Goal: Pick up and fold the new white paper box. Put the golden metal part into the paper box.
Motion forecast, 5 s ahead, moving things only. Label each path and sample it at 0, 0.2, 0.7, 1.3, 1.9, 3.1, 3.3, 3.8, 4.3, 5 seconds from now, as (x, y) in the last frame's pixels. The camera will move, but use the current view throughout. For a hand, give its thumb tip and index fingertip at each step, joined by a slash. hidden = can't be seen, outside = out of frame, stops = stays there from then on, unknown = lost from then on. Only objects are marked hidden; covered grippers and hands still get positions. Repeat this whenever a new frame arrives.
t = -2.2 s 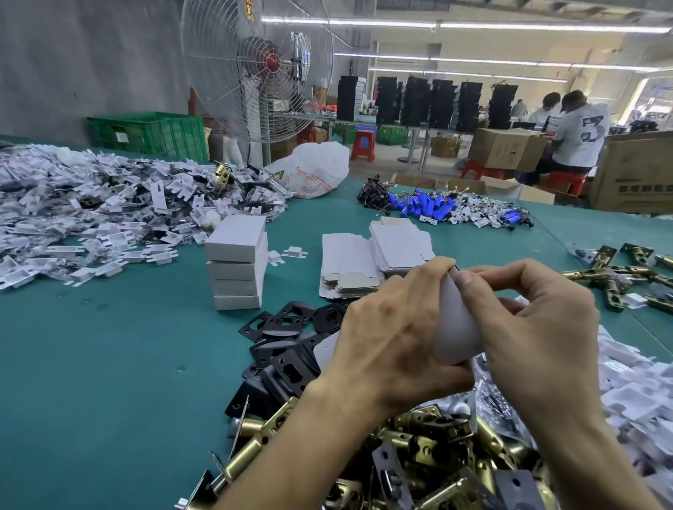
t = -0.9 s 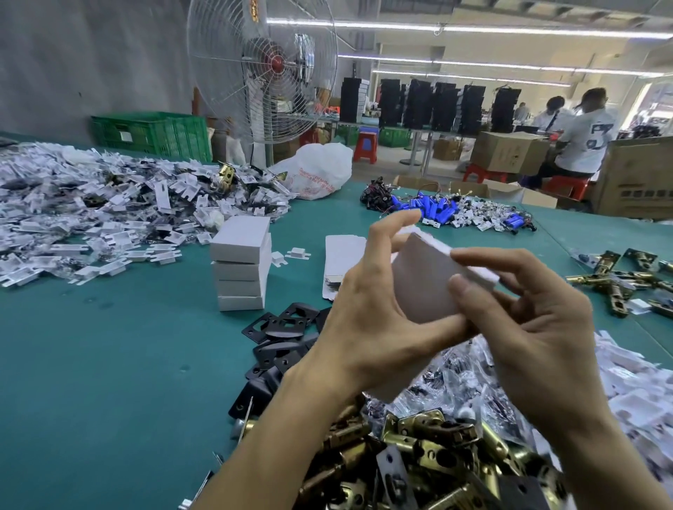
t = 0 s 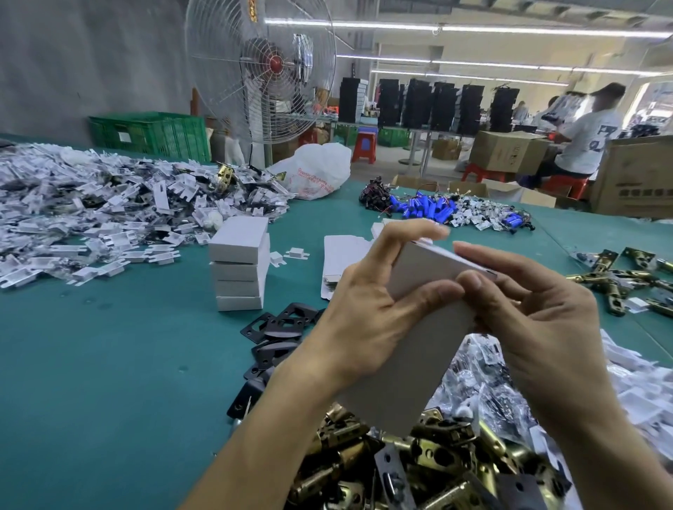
white paper box: (419, 336) (413, 341) (458, 247) (386, 288) (310, 234) (399, 261) (416, 294) (445, 303) (451, 304) (437, 284)
golden metal latch: hidden hidden hidden hidden hidden (488, 267) (543, 219) (502, 238) hidden hidden
left hand: (462, 283)/(449, 226) (439, 258)/(438, 252) (373, 204)/(357, 243) (395, 268)/(430, 267) (345, 219)/(350, 224) (436, 325)/(402, 241) (439, 363)/(434, 266) (458, 377)/(449, 282) (459, 373)/(445, 287) (456, 353)/(434, 271)
right hand: (473, 283)/(457, 248) (466, 280)/(440, 256) (487, 269)/(518, 210) (407, 356)/(398, 307) (345, 376)/(316, 371) (464, 280)/(466, 279) (531, 231)/(534, 190) (464, 246)/(502, 201) (466, 287)/(471, 277) (489, 249)/(481, 252)

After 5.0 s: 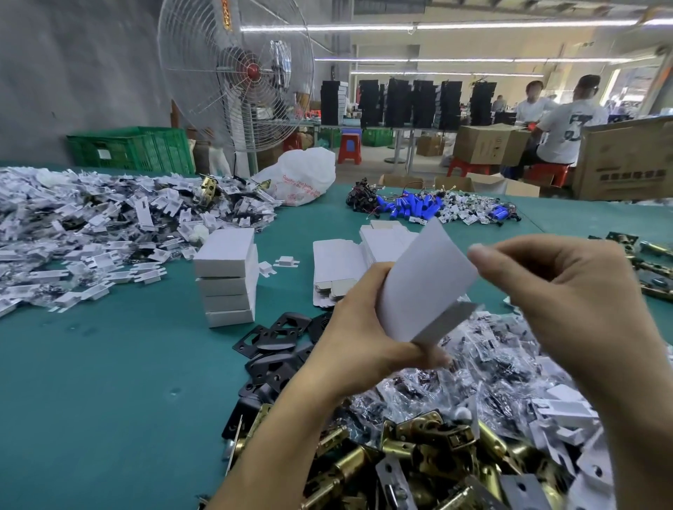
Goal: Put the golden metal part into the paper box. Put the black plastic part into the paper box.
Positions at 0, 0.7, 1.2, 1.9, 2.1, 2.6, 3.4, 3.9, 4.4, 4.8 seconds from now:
white paper box: (426, 286) (368, 254) (393, 271) (392, 289) (394, 297) (391, 302) (349, 278) (269, 230) (274, 235) (351, 253)
left hand: (450, 355)/(422, 274) (433, 318)/(377, 251) (438, 342)/(402, 253) (431, 367)/(412, 272) (432, 367)/(415, 277) (428, 367)/(416, 288) (403, 321)/(360, 261) (331, 261)/(267, 235) (314, 249)/(289, 235) (405, 305)/(344, 246)
right hand: (473, 250)/(465, 253) (464, 330)/(443, 323) (565, 348)/(557, 347) (447, 265)/(427, 252) (447, 246)/(418, 238) (408, 256)/(408, 224) (400, 224)/(411, 222) (289, 397)/(304, 374) (317, 374)/(297, 339) (444, 268)/(430, 261)

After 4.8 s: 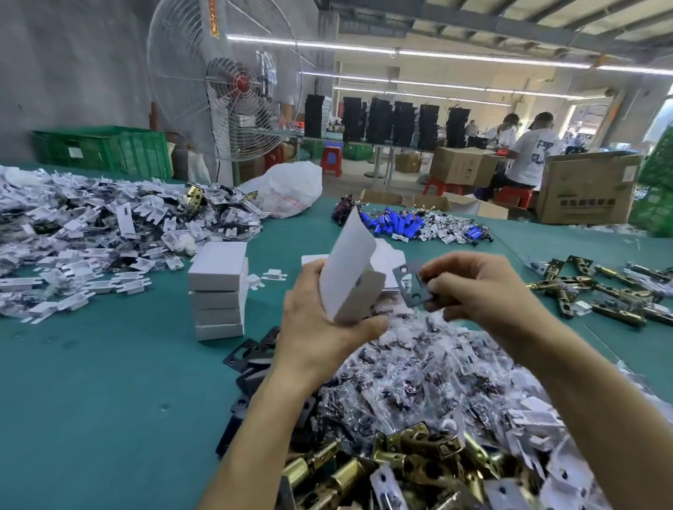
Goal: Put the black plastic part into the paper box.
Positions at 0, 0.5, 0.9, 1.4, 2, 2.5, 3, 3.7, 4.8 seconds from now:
white paper box: (349, 273) (372, 294) (369, 294) (363, 287) (339, 282) (366, 308) (341, 276) (367, 287) (380, 304)
black plastic plate: (411, 285) (396, 277) (375, 281) hidden hidden hidden hidden hidden hidden
left hand: (400, 324)/(342, 266) (408, 346)/(372, 288) (411, 347)/(377, 287) (403, 339)/(370, 288) (391, 338)/(383, 278) (382, 359)/(398, 308) (364, 298)/(350, 268) (377, 295)/(372, 287) (386, 311)/(392, 301)
right hand: (433, 290)/(421, 283) (397, 260)/(392, 263) (374, 270)/(370, 277) (367, 265)/(371, 281) (377, 248)/(364, 243) (395, 308)/(362, 297) (452, 352)/(439, 329) (456, 294)/(472, 293) (365, 297)/(362, 283)

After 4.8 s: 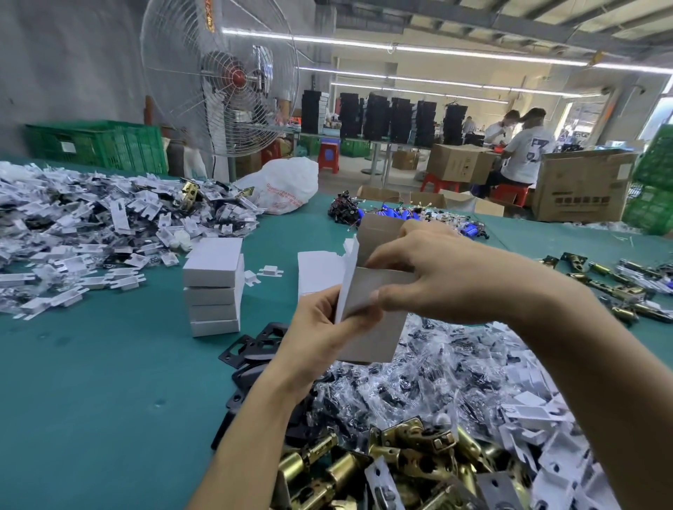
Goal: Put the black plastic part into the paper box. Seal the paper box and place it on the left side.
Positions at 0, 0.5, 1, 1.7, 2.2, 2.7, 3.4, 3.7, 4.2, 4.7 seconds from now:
white paper box: (375, 300) (388, 305) (400, 353) (402, 367) (403, 372) (403, 374) (398, 378) (403, 360) (389, 299) (401, 307)
left hand: (381, 307)/(388, 297) (396, 312)/(397, 299) (392, 322)/(384, 288) (394, 329)/(392, 334) (404, 340)/(380, 306) (389, 327)/(391, 325) (391, 352)/(395, 335) (391, 321)/(389, 296) (354, 270)/(351, 281) (370, 291)/(362, 291)
right hand: (361, 293)/(357, 279) (427, 307)/(418, 258) (420, 341)/(414, 332) (440, 310)/(428, 292) (414, 330)/(413, 320) (421, 334)/(415, 326) (408, 354)/(399, 334) (425, 333)/(419, 312) (432, 306)/(426, 279) (443, 305)/(432, 282)

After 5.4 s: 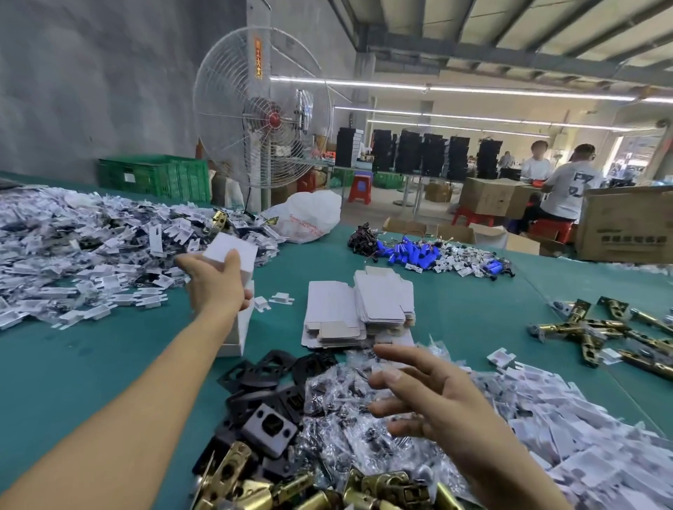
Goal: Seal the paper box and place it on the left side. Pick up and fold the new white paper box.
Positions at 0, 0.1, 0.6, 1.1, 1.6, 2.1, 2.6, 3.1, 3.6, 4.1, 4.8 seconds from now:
white paper box: (229, 258) (227, 264) (226, 268) stops
left hand: (225, 247)/(203, 257) (230, 256)/(203, 269) (225, 258)/(203, 266) (249, 288)/(213, 273) (248, 290)/(214, 274) (320, 297)/(316, 286) (345, 337)/(334, 320) (310, 320)/(323, 320) (317, 316)/(321, 320) (339, 356)/(335, 319) (333, 348)/(325, 332)
right hand: (384, 374)/(375, 350) (387, 374)/(375, 352) (391, 380)/(375, 356) (393, 377)/(377, 357) (387, 377)/(378, 360) (391, 382)/(385, 370) (396, 389)/(393, 376) (394, 389)/(392, 380) stops

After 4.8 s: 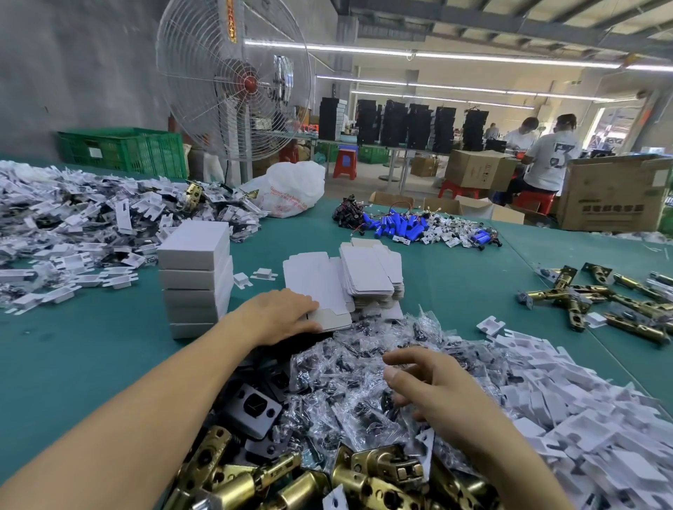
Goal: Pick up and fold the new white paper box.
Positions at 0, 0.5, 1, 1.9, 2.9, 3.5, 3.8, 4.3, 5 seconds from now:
white paper box: (316, 288) (315, 289) (315, 285) (399, 304) (363, 294) (366, 327) (369, 340) (372, 342) (339, 321)
left hand: (319, 323)/(311, 307) (301, 320)/(296, 298) (288, 291)/(284, 296) (368, 273)/(327, 254) (417, 354)/(351, 241) (409, 372)/(357, 239) (423, 403)/(376, 259) (401, 386)/(390, 285) (392, 331)/(363, 283)
right hand: (383, 365)/(379, 356) (382, 364)/(379, 356) (380, 364)/(377, 356) (419, 332)/(414, 311) (427, 296)/(417, 259) (422, 307)/(417, 310) (425, 326)/(422, 336) (421, 327)/(419, 336) (354, 334)/(345, 317)

